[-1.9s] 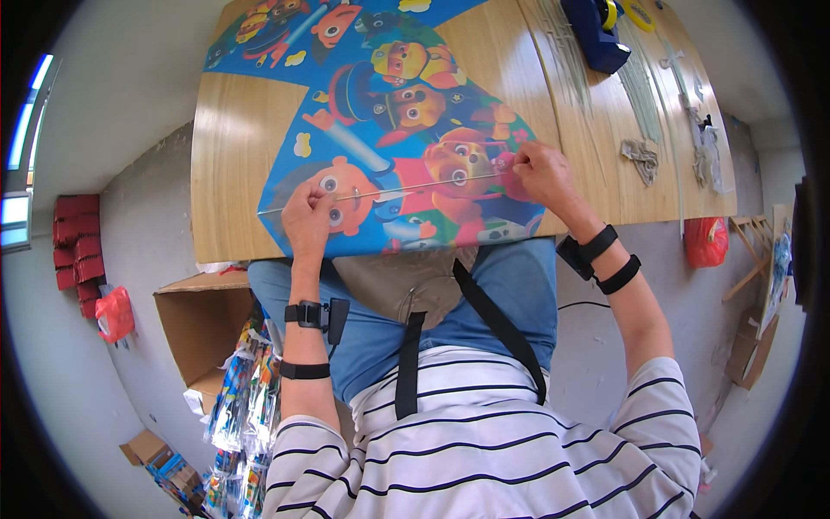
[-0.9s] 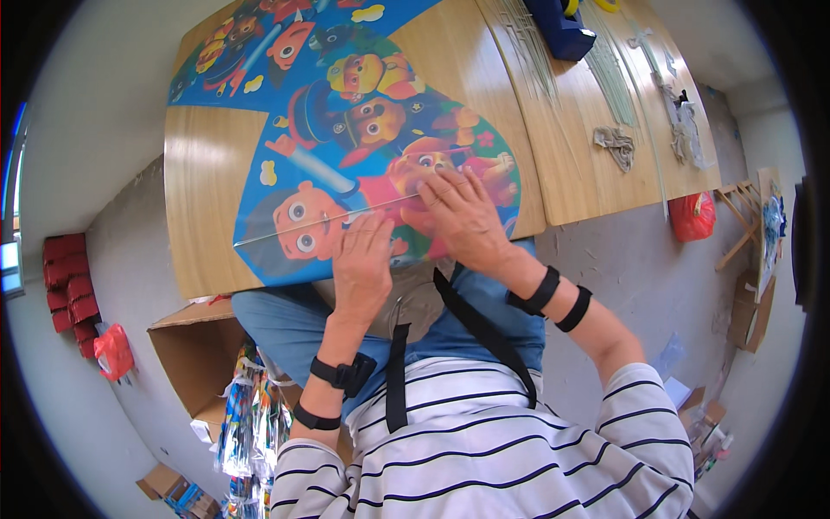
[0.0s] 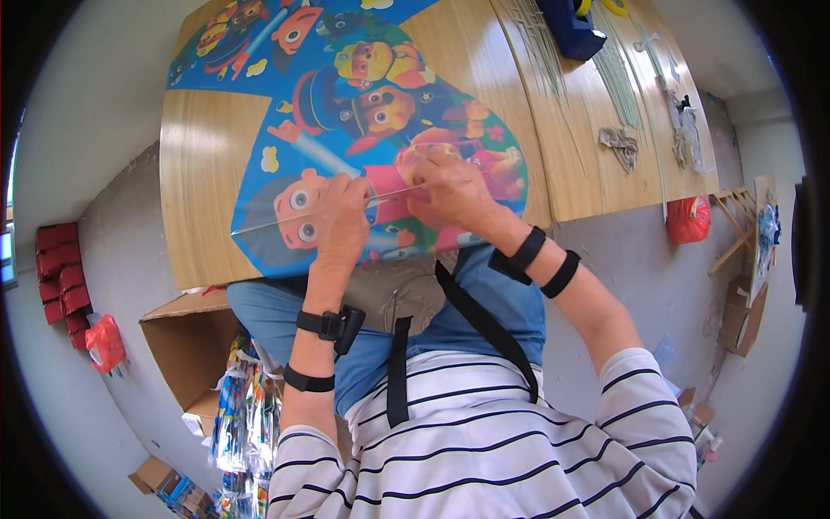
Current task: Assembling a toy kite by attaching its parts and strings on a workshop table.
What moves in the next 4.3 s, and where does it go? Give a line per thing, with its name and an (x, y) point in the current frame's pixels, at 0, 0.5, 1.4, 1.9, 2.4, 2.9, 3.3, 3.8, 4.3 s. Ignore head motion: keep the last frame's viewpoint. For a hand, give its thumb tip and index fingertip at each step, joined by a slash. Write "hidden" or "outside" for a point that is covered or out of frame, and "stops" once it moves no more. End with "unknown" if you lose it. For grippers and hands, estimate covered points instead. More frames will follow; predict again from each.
thin translucent kite rod: (357, 204) (354, 204) (322, 211) (337, 208) (324, 211) (353, 205) (362, 206) (375, 201) (388, 199)
left hand: (361, 201)/(364, 199) (313, 210)/(311, 205) (290, 215)/(289, 213) (242, 229)/(241, 226) (280, 230)/(278, 222) (323, 232)/(326, 215) (343, 222)/(347, 206) (395, 205)/(399, 192) (390, 207)/(395, 193)
right hand: (427, 186)/(417, 174) (480, 169)/(481, 167) (360, 196)/(353, 197) (374, 194)/(371, 191) (464, 172)/(466, 168) (464, 175)/(470, 169) (462, 174)/(468, 168) (473, 170)/(474, 166) (484, 160)/(490, 161)

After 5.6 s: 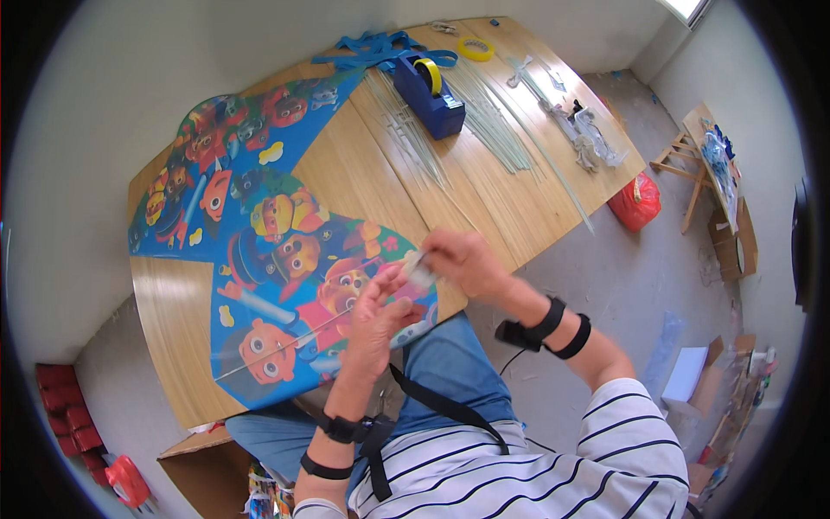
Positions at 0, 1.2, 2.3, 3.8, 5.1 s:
crumpled gray cloth: (418, 270) hidden (512, 193) stops
strip of clear tape: hidden (450, 104) (488, 208) (444, 250) (331, 388)
left hand: (404, 295)/(400, 277) (390, 340)/(389, 334) (436, 137)/(435, 141) (357, 182)/(352, 179) (233, 429)/(225, 425)
right hand: (431, 256)/(431, 253) (451, 97)/(454, 102) (545, 263)/(545, 268) (514, 297)/(516, 297) (441, 323)/(432, 317)

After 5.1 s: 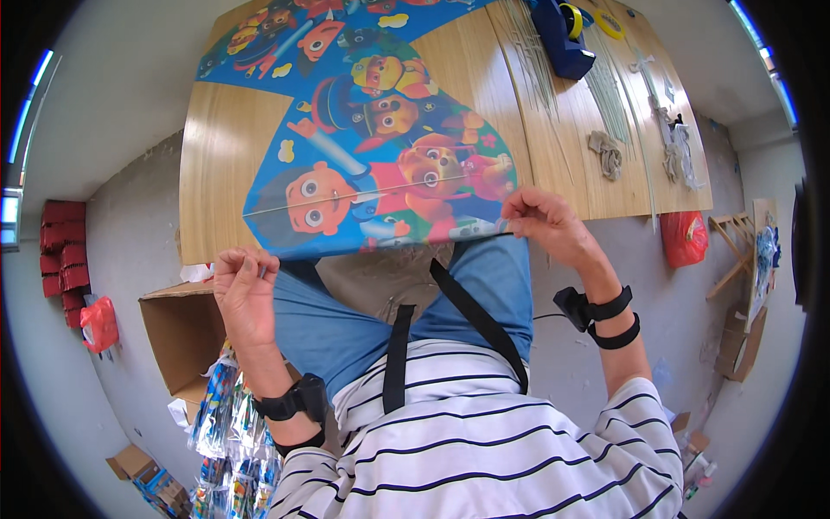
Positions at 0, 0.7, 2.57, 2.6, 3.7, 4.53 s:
strip of clear tape: (386, 248) (382, 242) (370, 206) (370, 206) (366, 198) (358, 201)
left hand: (250, 265)/(242, 259) (265, 260)/(256, 256) (266, 222)/(262, 220) (265, 222)/(261, 220) (273, 219)/(263, 214) (274, 218)/(263, 215)
right hand: (516, 229)/(509, 219) (515, 223)/(514, 217) (481, 196)/(480, 195) (481, 196)/(480, 195) (467, 185)/(468, 179) (466, 178)/(465, 169)

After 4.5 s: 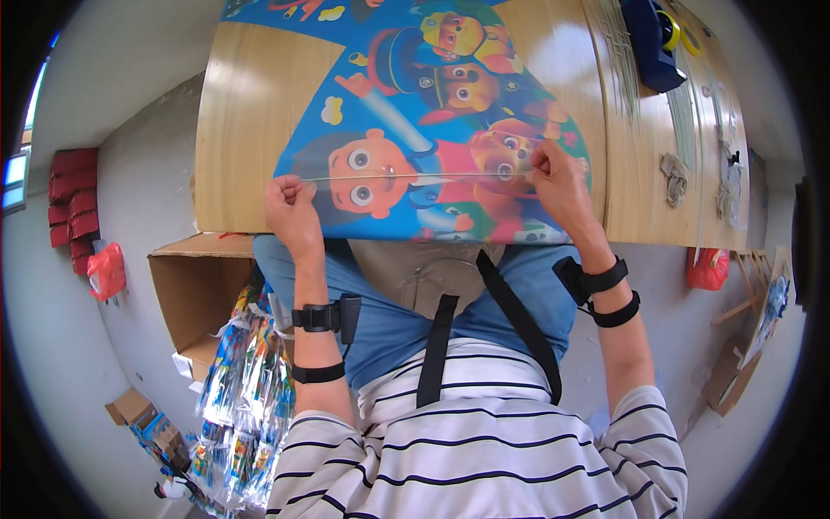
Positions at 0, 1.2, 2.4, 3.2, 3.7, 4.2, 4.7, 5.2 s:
strip of clear tape: (415, 179) (418, 179) (389, 195) (415, 178) stops
left hand: (310, 185)/(298, 181) (311, 185)/(299, 179) (280, 210)/(266, 206) (305, 186)/(293, 181) stops
right hand: (538, 173)/(538, 163) (538, 175)/(538, 165) (491, 194)/(483, 159) (536, 180)/(530, 164) (533, 182)/(530, 162) (536, 174)/(532, 163) stops

